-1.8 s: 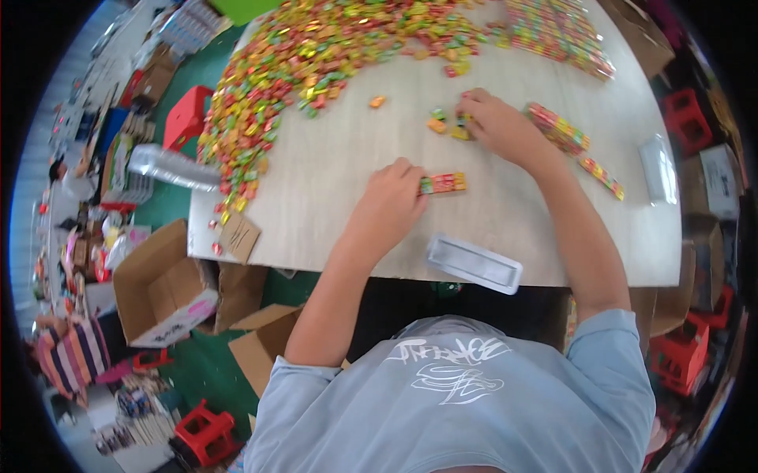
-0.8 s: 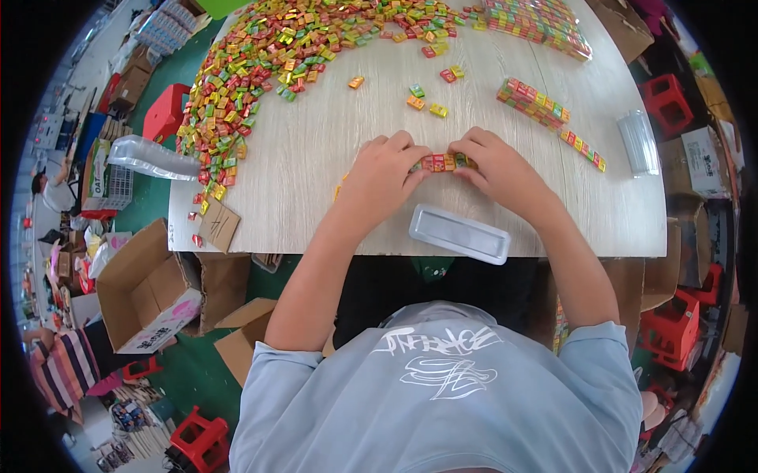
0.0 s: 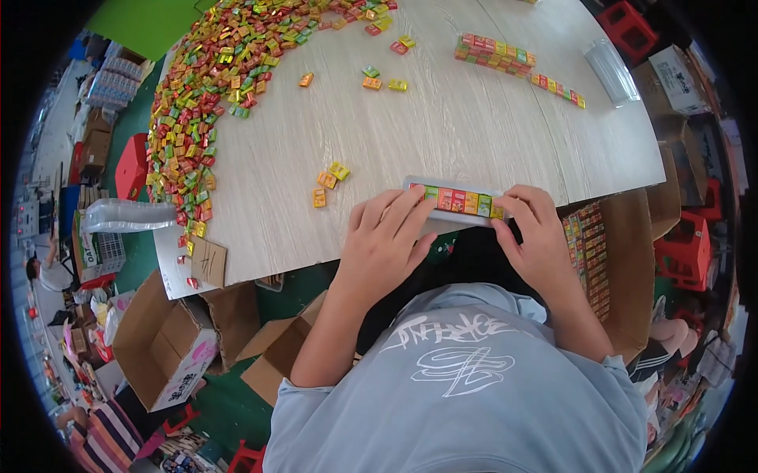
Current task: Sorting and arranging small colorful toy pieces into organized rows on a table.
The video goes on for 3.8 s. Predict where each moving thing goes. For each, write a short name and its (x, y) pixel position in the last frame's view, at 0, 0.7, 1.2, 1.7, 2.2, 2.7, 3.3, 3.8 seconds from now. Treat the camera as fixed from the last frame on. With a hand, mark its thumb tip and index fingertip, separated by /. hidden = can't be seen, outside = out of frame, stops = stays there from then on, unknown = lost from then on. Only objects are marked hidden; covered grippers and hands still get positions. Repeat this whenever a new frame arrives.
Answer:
row of red, green and orange pieces: (458, 201) (456, 205) (456, 205) (469, 209) (591, 113) (572, 94) stops
left hand: (424, 237)/(429, 205) (430, 223)/(428, 183) (433, 229)/(429, 184) (434, 228)/(422, 177) (437, 226)/(419, 174) (434, 227)/(423, 177) (380, 211)/(335, 165) (384, 171)/(344, 122)
right hand: (498, 225)/(497, 200) (485, 229)/(483, 199) (490, 219)/(491, 204) (505, 223)/(509, 203) (612, 136)/(611, 130) (594, 113)/(593, 107) (390, 88)/(376, 51) (382, 138)/(361, 91)

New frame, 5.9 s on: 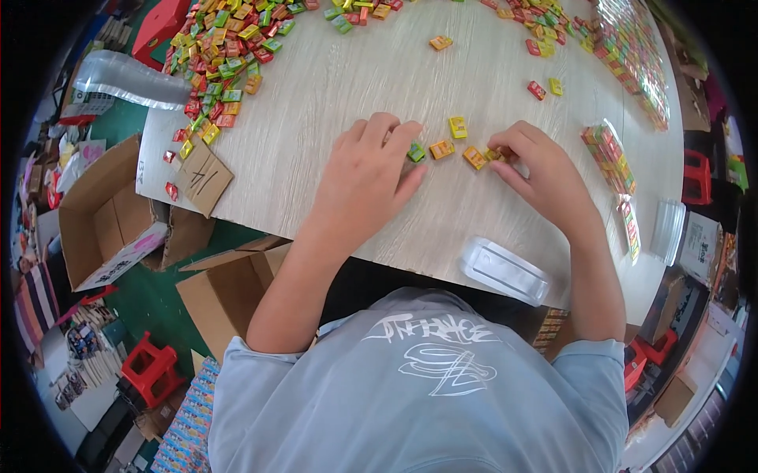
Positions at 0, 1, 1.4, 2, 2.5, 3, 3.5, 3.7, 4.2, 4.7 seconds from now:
translucent white plastic tray: (505, 271) (505, 271) (505, 271) (505, 271) (505, 271) (485, 269) (491, 266) (484, 265) (488, 266) (499, 266)
row of mostly yellow and orange pieces: (456, 153) (447, 132) (458, 127) (463, 146) (509, 259) (485, 266) (487, 262) (478, 259) (484, 261) (632, 239)
left hand: (417, 171)/(421, 130) (424, 153)/(421, 119) (428, 148)/(425, 121) (444, 156)/(448, 133) (487, 268)/(510, 249) (464, 272)/(466, 252) (462, 274)/(478, 238) (457, 273)/(479, 230) (456, 275)/(487, 224) (463, 278)/(489, 219)
right hand: (499, 168)/(494, 150) (530, 99)/(529, 84) (505, 141)/(501, 114) (490, 161)/(482, 135) (523, 288)/(535, 262) (504, 296)/(520, 272) (499, 290)/(518, 266) (495, 288)/(506, 270) (505, 284)/(517, 277) (633, 265)/(639, 255)

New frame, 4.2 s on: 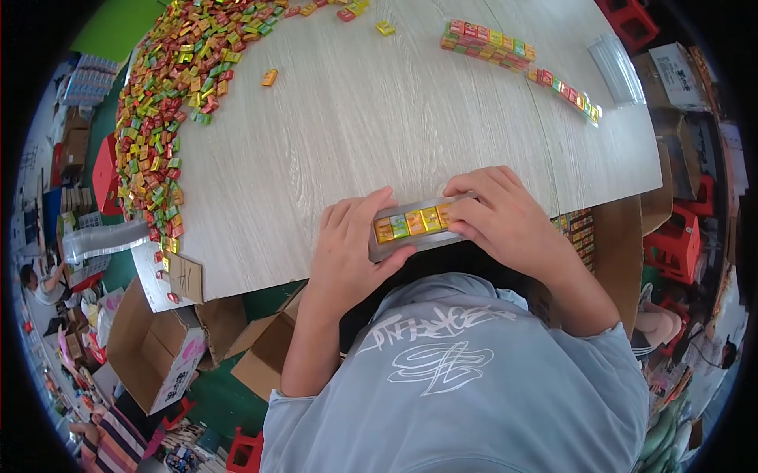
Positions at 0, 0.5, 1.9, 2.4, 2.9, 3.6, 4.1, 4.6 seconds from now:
row of mostly yellow and orange pieces: (420, 221) (582, 102) (569, 86) stops
left hand: (406, 249)/(388, 190) (411, 247)/(387, 184) (426, 251)/(411, 199) (430, 260)/(421, 211) (431, 262)/(421, 214) (427, 260)/(409, 199) (332, 141)/(317, 105) (308, 103)/(299, 92)
right hand: (454, 230)/(457, 218) (602, 126)/(601, 113) (382, 34)/(366, 25) (346, 50)/(327, 44) (370, 19)/(356, 16) outside (348, 60)/(343, 53) (359, 42)/(359, 36)

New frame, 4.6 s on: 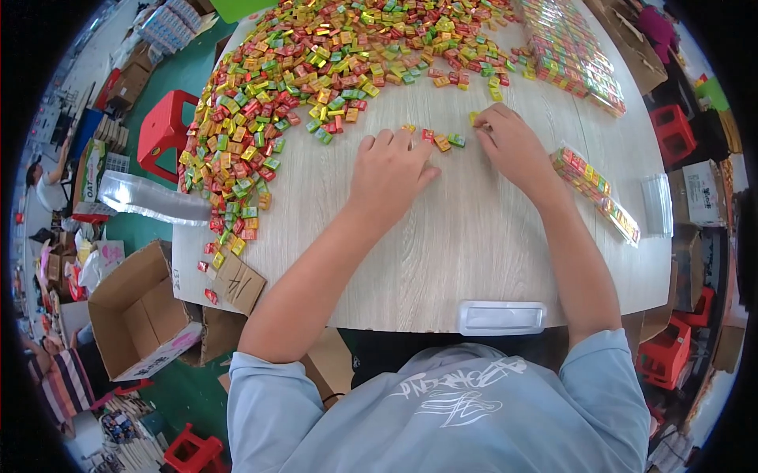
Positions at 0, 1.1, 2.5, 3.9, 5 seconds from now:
translucent white plastic tray: (501, 317) (501, 317) (501, 317) (501, 317) (492, 301)
row of yellow, red and green pieces: (441, 140) (446, 147) (436, 149) (496, 257) (490, 299)
left hand: (424, 169)/(421, 156) (429, 157)/(429, 123) (416, 167)/(414, 135) (473, 268)/(482, 245) (470, 311)/(480, 295)
right hand: (482, 131)/(482, 125) (475, 147)/(466, 132) (470, 163)/(472, 140) (509, 271)/(510, 243) (497, 319)/(500, 294)

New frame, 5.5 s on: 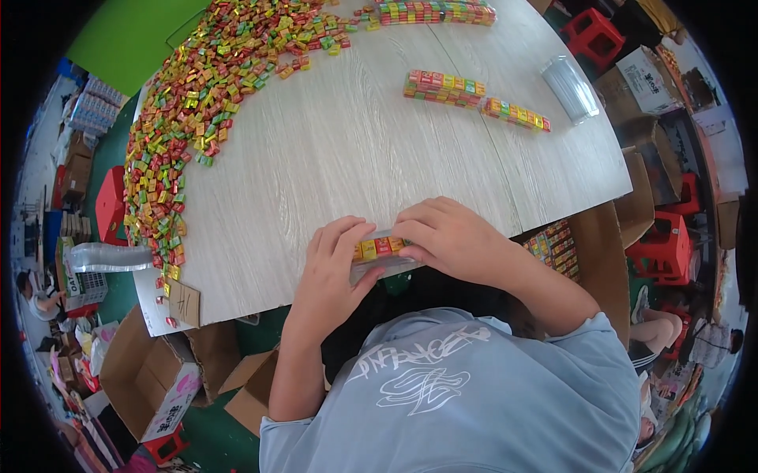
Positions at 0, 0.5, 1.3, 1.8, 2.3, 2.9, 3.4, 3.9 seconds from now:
row of yellow, red and green pieces: (388, 247) (522, 141) (501, 115) (517, 111) stops
left hand: (376, 271)/(370, 226) (362, 240)/(347, 187) (408, 107)/(402, 73) (295, 74)/(270, 45) (309, 104)/(298, 79) (294, 191)/(275, 149) (294, 205)/(288, 185) (286, 204)/(284, 186)
right hand: (406, 258)/(400, 241) (532, 159)/(530, 143) (511, 134)/(515, 118) (537, 124)/(537, 107) (501, 127)/(497, 115) (350, 156)/(343, 144) (338, 170)/(319, 157) (336, 183)/(316, 168)

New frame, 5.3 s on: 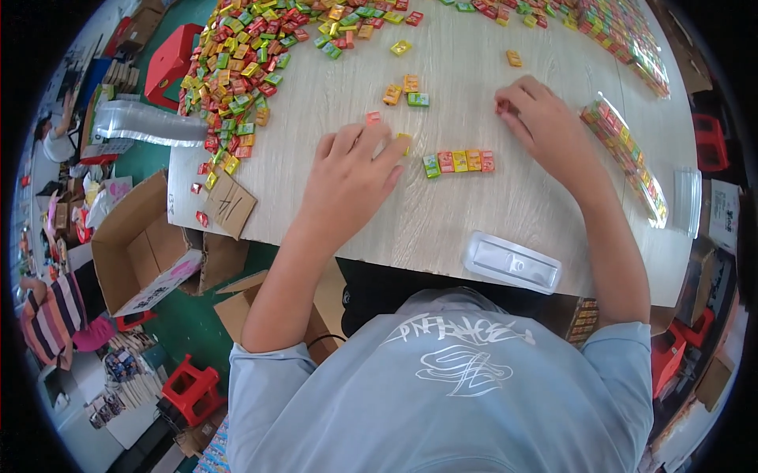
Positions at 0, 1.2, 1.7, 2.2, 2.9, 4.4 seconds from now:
row of green, red, yellow and orange pieces: (459, 162) (520, 250) (510, 253) (520, 259) (512, 258) (640, 184)
left hand: (392, 171)/(400, 143) (486, 248)/(498, 224) (461, 276)/(484, 243) (482, 271)/(511, 247) (485, 267)/(509, 239) (574, 138)/(600, 109)
right hand: (509, 114)/(507, 100) (528, 268)/(533, 242) (523, 287)/(532, 261) (523, 282)/(547, 251) (508, 277)/(519, 245) (645, 208)/(649, 196)

